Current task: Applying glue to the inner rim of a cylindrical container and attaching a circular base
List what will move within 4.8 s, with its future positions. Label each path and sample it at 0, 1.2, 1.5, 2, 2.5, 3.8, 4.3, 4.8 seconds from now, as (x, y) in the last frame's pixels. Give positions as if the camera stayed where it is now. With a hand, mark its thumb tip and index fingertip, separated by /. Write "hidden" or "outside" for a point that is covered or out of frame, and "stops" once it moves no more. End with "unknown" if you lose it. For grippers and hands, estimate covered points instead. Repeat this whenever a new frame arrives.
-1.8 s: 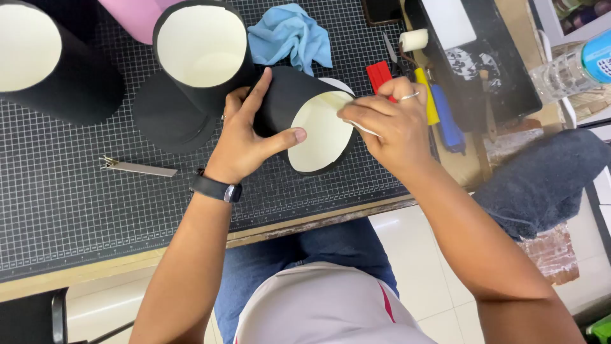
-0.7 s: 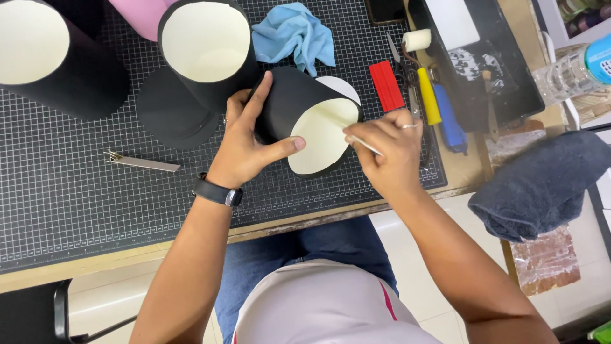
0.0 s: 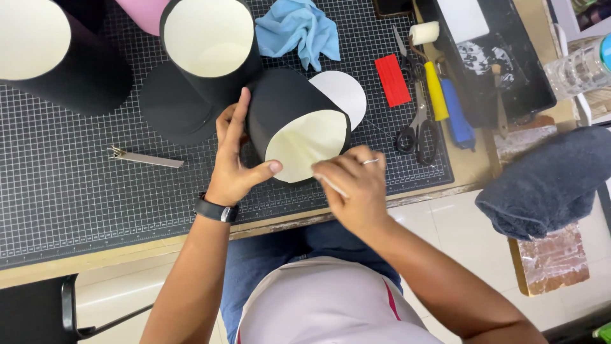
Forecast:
black cylinder with cream lining: (300, 127) (278, 129) (276, 122) (277, 123) (282, 123) (214, 171) (64, 191) (46, 174)
white bone folder: (320, 178) (294, 176) (270, 162) (301, 153) (311, 137) (389, 127) (397, 110) (368, 104)
binder clip with cardboard strip: hidden hidden hidden hidden outside outside outside (40, 82)
left hand: (285, 168)/(245, 93) (249, 171)/(219, 105) (252, 163)/(219, 104) (250, 148)/(223, 105) (257, 144)/(227, 103) (134, 193)/(139, 162) outside/(2, 204) (80, 87)/(22, 45)
right hand: (321, 171)/(313, 171) (292, 169)/(283, 173) (263, 152)/(248, 151) (295, 132)/(275, 134) (307, 122)/(292, 125) (404, 134)/(414, 123) (402, 112)/(409, 105) (362, 123)/(364, 111)

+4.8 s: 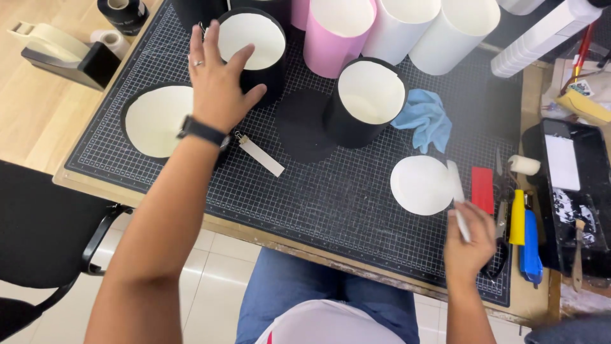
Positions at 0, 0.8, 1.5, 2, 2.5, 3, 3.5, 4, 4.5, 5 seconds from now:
black cylinder with cream lining: (253, 55) (371, 203) (388, 224) (386, 220) (394, 220) (405, 226) (391, 233) (396, 207) stops
white bone folder: (458, 199) (462, 187) stops
binder clip with cardboard strip: (255, 80) (349, 161) (380, 178) (302, 164) (265, 171) stops
wooden glue brush: (578, 254) (578, 254) (578, 254) (578, 254) (578, 254) (578, 254) (578, 254) (574, 244) outside (605, 200)
left hand: (263, 88)/(252, 49) (341, 227)/(323, 233) (390, 184)/(390, 174) (290, 134)/(281, 121) (317, 165)/(313, 141) (373, 190)/(375, 178) (367, 220)/(357, 181) (369, 211)/(352, 169) (369, 217)/(353, 175) (367, 218)/(349, 177)
right hand: (451, 212)/(459, 203) (444, 211)/(454, 200) (367, 273)/(393, 248) (373, 268)/(408, 254) (407, 281)/(415, 233) (411, 246)/(434, 212) (459, 243)/(447, 207) (570, 256)/(574, 265) outside (600, 198)/(600, 195)

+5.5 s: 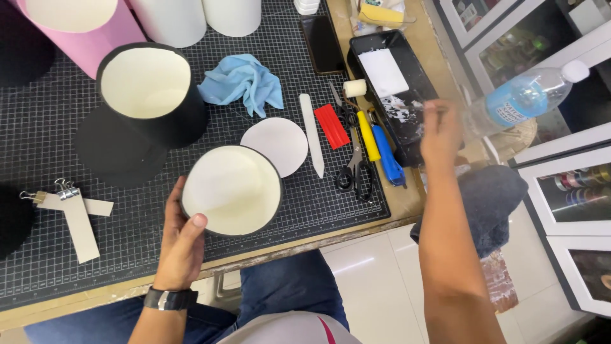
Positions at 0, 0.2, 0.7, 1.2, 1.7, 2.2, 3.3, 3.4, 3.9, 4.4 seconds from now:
black cylinder with cream lining: (232, 190) (238, 188) (230, 179) (219, 175) (216, 176) (217, 177) (223, 180) (224, 180) (225, 177) (225, 173)
wooden glue brush: (435, 109) (438, 115) (428, 109) (196, 197) (196, 189) (195, 186) (219, 201) (231, 191) (214, 174) (215, 159)
left hand: (200, 218)/(183, 180) (211, 218)/(184, 179) (211, 211)/(179, 168) (206, 210)/(175, 166) (207, 210)/(173, 162) (207, 217)/(175, 163) (214, 226)/(178, 166) (214, 224)/(179, 165) (224, 214)/(180, 162) (222, 209)/(180, 161)
right hand: (431, 104)/(431, 105) (434, 113)/(435, 112) (458, 115)/(457, 118) (210, 215)/(207, 208) (207, 205)/(201, 199) (206, 201)/(204, 198) (225, 207)/(228, 202) (235, 195)/(234, 190) (222, 189)/(213, 180) (220, 172)/(213, 163)

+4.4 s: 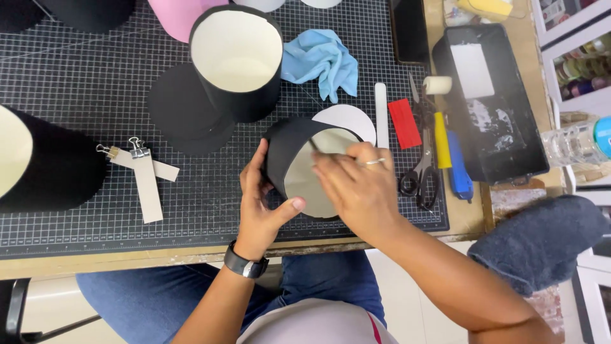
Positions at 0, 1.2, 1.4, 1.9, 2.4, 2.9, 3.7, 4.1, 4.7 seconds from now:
wooden glue brush: (320, 155) (520, 117) (491, 101) (515, 139) (536, 149) (334, 178) (308, 170) (316, 160) (299, 182)
left hand: (306, 204)/(263, 143) (285, 193)/(251, 150) (293, 194)/(257, 145) (302, 205)/(255, 148) (308, 201)/(253, 147) (302, 201)/(248, 151) (300, 203)/(237, 152) stops
right hand: (316, 167)/(309, 156) (514, 117)/(508, 112) (491, 103)/(487, 100) (509, 139)/(509, 134) (580, 169)/(570, 168) (335, 192)/(333, 183) (316, 186)/(304, 176) (326, 179)/(313, 166) (307, 199)/(296, 189)

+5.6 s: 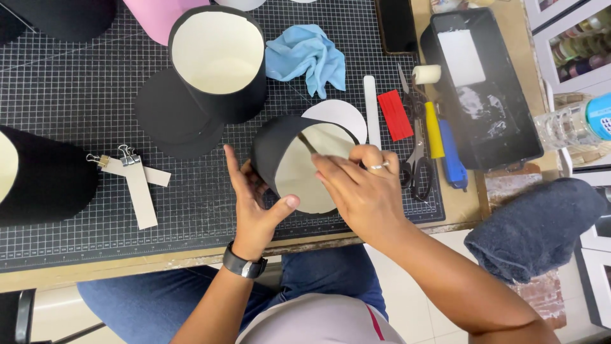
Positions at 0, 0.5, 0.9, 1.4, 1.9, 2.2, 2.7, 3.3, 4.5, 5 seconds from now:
wooden glue brush: (316, 153) (317, 186) (320, 182) (330, 155) (325, 191) (313, 190) (322, 159) (320, 192) (323, 184) (335, 167)
left hand: (300, 201)/(225, 149) (309, 204)/(228, 147) (309, 207)/(229, 147) (310, 207)/(228, 147) (307, 206)/(230, 148) (303, 208)/(229, 150) (299, 205)/(229, 149) (301, 204)/(229, 148) (318, 207)/(236, 146) (316, 207)/(235, 147)
right hand: (318, 172)/(309, 157) (319, 192)/(318, 185) (323, 189)/(322, 185) (332, 171)/(329, 162) (329, 200)/(324, 198) (318, 202)/(317, 199) (329, 177)/(322, 164) (323, 203)/(318, 199) (329, 190)/(326, 185) (339, 180)/(333, 173)

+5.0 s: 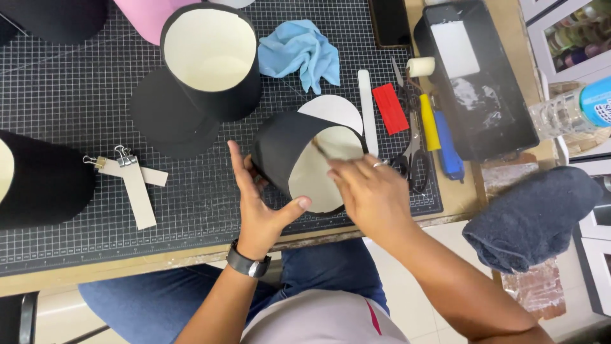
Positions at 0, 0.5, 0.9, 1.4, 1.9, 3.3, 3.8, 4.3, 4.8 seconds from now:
wooden glue brush: (329, 161) (335, 176) (328, 173) (331, 163) (327, 166) (319, 173) (306, 147) (282, 168) (280, 182)
left hand: (311, 202)/(229, 145) (314, 205)/(229, 145) (312, 202)/(229, 144) (313, 204)/(229, 146) (310, 200)/(228, 145) (294, 205)/(225, 144) (286, 200)/(223, 144) (280, 197)/(224, 144) (275, 195)/(222, 144)
right hand: (333, 174)/(327, 168) (337, 179)/(334, 173) (334, 183)/(326, 178) (338, 176)/(333, 171) (331, 178)/(329, 169) (314, 176)/(312, 170) (311, 168)/(301, 155) (285, 184)/(277, 175) (287, 198)/(281, 192)

